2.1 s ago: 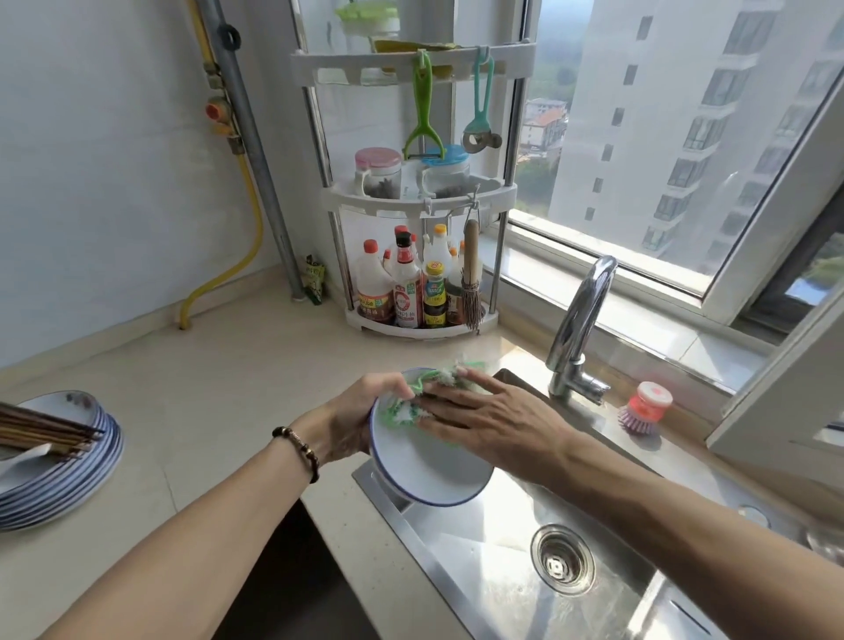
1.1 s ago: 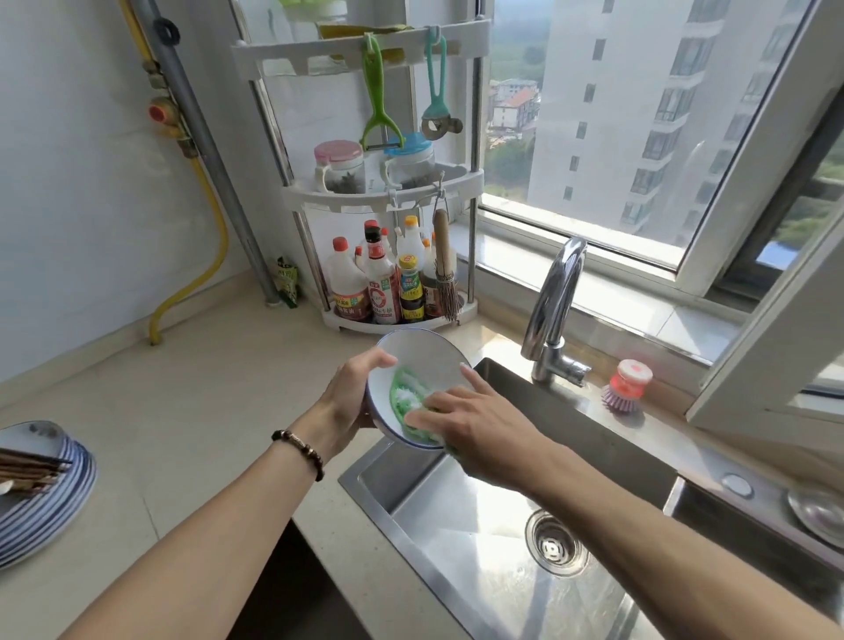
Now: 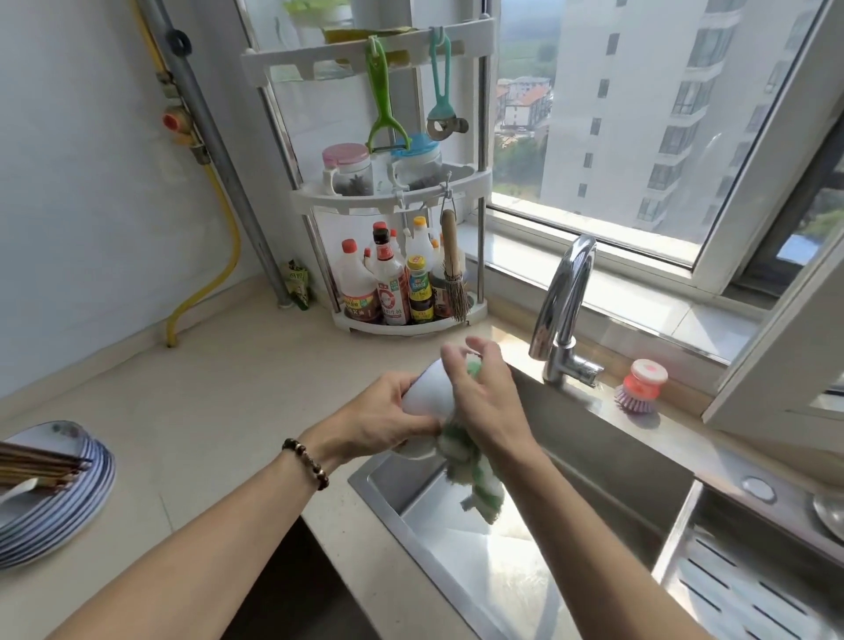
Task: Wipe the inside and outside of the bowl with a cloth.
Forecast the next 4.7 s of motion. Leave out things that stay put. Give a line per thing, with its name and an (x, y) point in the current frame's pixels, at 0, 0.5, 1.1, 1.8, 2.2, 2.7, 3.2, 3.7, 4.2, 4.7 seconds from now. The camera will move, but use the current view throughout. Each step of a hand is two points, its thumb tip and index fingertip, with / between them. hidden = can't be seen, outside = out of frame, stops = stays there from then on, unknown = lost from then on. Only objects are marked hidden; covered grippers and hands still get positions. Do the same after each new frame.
green and white cloth: (468, 455) (441, 384) (464, 427) (454, 429) (458, 420) (439, 317) (459, 416) (486, 431) (431, 328) (482, 410)
white bowl with red flowers: (430, 406) (417, 405) (427, 402) (423, 388) (412, 377) (422, 370) (423, 370) (438, 395) (410, 366) (444, 373)
left hand: (450, 425)/(452, 409) (444, 405)/(447, 398) (447, 417)/(441, 397) (447, 404)/(442, 388) (448, 386)/(436, 364) (457, 384)/(446, 366) (455, 384)/(449, 364) (469, 407)/(470, 367) (445, 373)/(447, 333) (468, 403)/(476, 356)
right hand: (441, 345)/(459, 338) (439, 380)/(434, 350) (457, 338)/(427, 359) (447, 330)/(416, 362) (452, 317)/(431, 331) (445, 316)/(435, 299) (445, 315)/(434, 307) (464, 317)/(447, 334) (438, 338)/(427, 304) (479, 303)/(447, 316)

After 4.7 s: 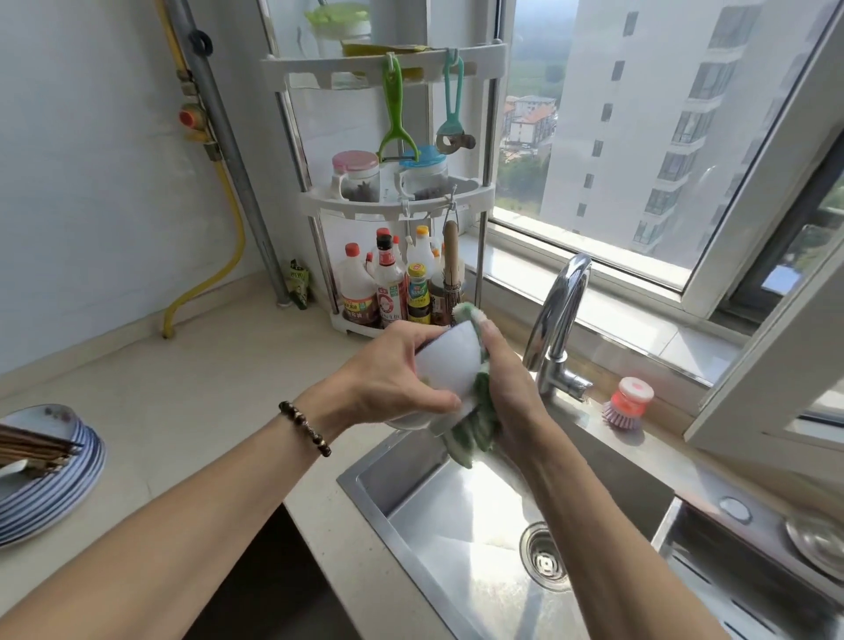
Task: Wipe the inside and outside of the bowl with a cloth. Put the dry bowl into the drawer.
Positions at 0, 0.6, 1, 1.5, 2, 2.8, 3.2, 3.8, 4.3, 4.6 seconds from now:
green and white cloth: (475, 416) (467, 404) (473, 410) (469, 411) (478, 396) (357, 358) (219, 452) outside outside outside
white bowl with red flowers: (440, 377) (433, 378) (438, 374) (440, 377) (432, 371) (313, 364) (169, 452) outside outside outside
left hand: (462, 407)/(472, 363) (463, 400)/(466, 365) (460, 398)/(459, 359) (449, 420)/(450, 379) (453, 411)/(449, 374) (345, 340)/(318, 336) (178, 475)/(179, 437) outside outside outside
right hand: (478, 313)/(446, 323) (466, 322)/(453, 305) (482, 316)/(446, 326) (459, 318)/(430, 346) (464, 309)/(435, 327) (354, 335)/(333, 340) (194, 370)/(152, 378) outside outside outside

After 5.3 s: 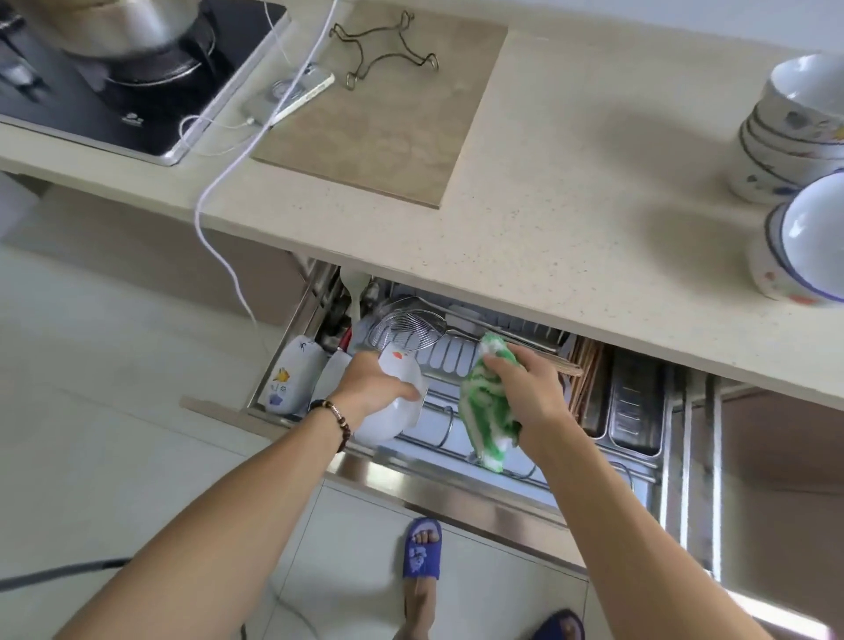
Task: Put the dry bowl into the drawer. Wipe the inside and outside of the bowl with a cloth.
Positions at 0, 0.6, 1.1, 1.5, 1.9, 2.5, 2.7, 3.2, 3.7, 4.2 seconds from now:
green and white cloth: (488, 406) (466, 404) (473, 404) (664, 375) outside outside outside outside outside outside
white bowl with red flowers: (390, 395) (378, 401) (374, 392) (371, 386) (371, 386) (371, 386) (371, 386) hidden hidden hidden
white bowl with blue flowers: (815, 240) (815, 240) (815, 240) (815, 240) (815, 240) (809, 248) (820, 242) outside outside outside
left hand: (421, 395)/(401, 376) (402, 397)/(379, 386) (403, 382)/(389, 360) (532, 363)/(526, 321) (784, 293)/(775, 211) (763, 243)/(759, 221) (771, 237)/(766, 211) outside outside unknown
right hand: (486, 358)/(484, 351) (467, 362)/(464, 357) (471, 362)/(469, 357) (689, 314)/(694, 315) outside outside outside outside outside unknown

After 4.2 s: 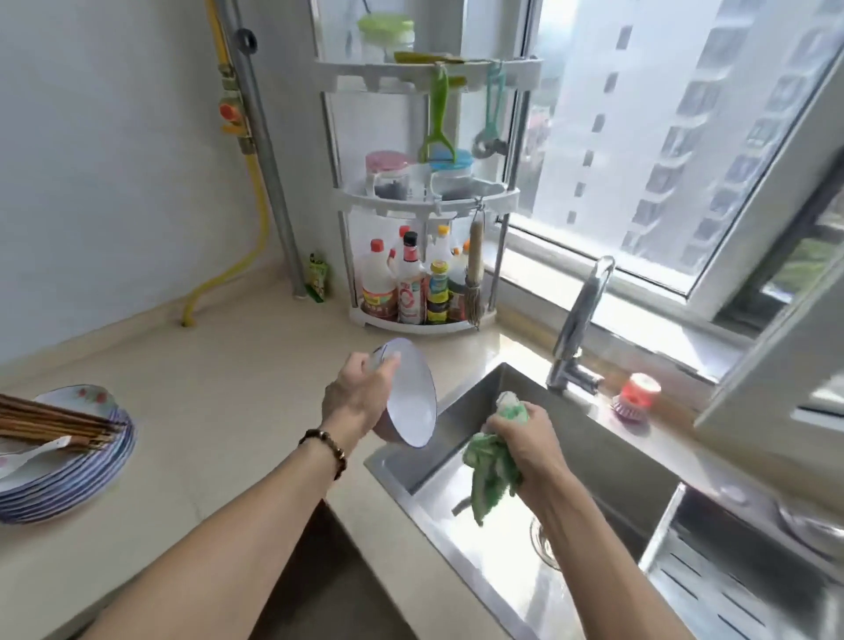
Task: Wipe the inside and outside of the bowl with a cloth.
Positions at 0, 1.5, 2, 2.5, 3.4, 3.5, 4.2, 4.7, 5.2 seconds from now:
green and white cloth: (491, 465) (494, 404) (475, 426) (476, 392) (469, 417) (475, 412) (470, 397) (469, 410) (487, 397)
white bowl with blue flowers: (405, 392) (470, 399) (453, 395) (465, 370) (452, 381) (453, 397) (458, 378) (462, 376) (464, 372)
left hand: (398, 351)/(383, 365) (473, 347)/(453, 384) (457, 351)/(430, 381) (464, 358)/(453, 359) (450, 355)/(438, 371) (458, 360)/(448, 371) (444, 366)/(438, 372) (455, 363)/(455, 363) (463, 365)/(449, 368)
right hand: (477, 431)/(497, 414) (498, 465)/(446, 405) (457, 477)/(415, 432) (443, 445)/(448, 430) (460, 471)/(412, 402) (482, 465)/(429, 415) (484, 439)/(438, 394) (464, 459)/(420, 399) (455, 427)/(462, 419)

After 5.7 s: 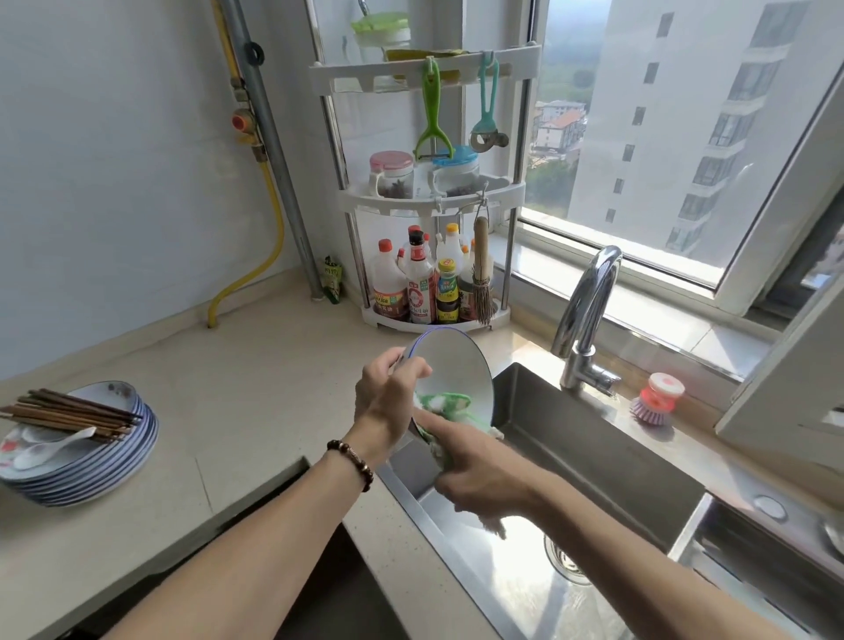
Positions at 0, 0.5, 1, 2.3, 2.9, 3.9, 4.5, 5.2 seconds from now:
green and white cloth: (448, 413) (461, 410) (454, 410) (463, 391) (451, 383) (507, 381) (478, 434) (473, 432)
white bowl with blue flowers: (446, 381) (442, 399) (445, 389) (444, 410) (444, 437) (470, 413) (454, 414) (453, 415)
left hand: (428, 365)/(423, 374) (430, 369)/(434, 380) (420, 362)/(427, 368) (425, 369)/(437, 378) (433, 393)/(438, 403) (449, 448)/(448, 440) (481, 420)/(482, 410) (472, 426)/(475, 414)
right hand: (442, 470)/(389, 416) (467, 462)/(422, 423) (476, 451)/(418, 401) (481, 450)/(429, 382) (490, 454)/(438, 415) (506, 425)/(488, 384) (463, 375)/(461, 345) (466, 371)/(457, 356)

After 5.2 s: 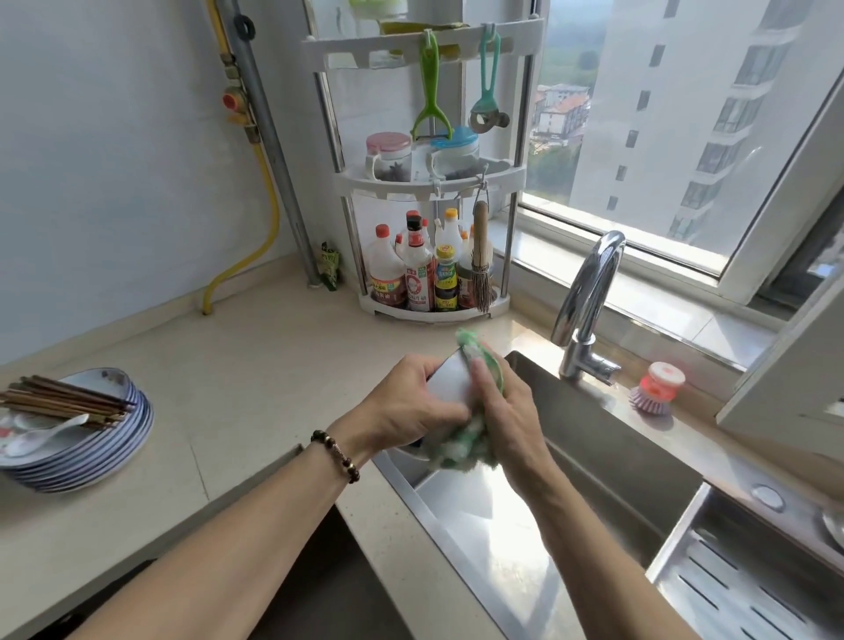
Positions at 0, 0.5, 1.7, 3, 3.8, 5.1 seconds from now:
green and white cloth: (470, 420) (508, 425) (546, 422) (467, 393) (454, 347) (511, 379)
white bowl with blue flowers: (448, 402) (451, 409) (486, 373) (447, 362) (432, 366) (439, 323)
left hand: (468, 414)/(471, 402) (469, 434)/(478, 397) (501, 409)/(494, 370) (477, 376)/(470, 368) (467, 387)/(475, 359) (453, 311)/(440, 287)
right hand: (462, 358)/(453, 343) (486, 331)/(482, 364) (515, 343)/(482, 370) (462, 305)/(442, 294) (447, 322)/(429, 312) (509, 284)/(469, 289)

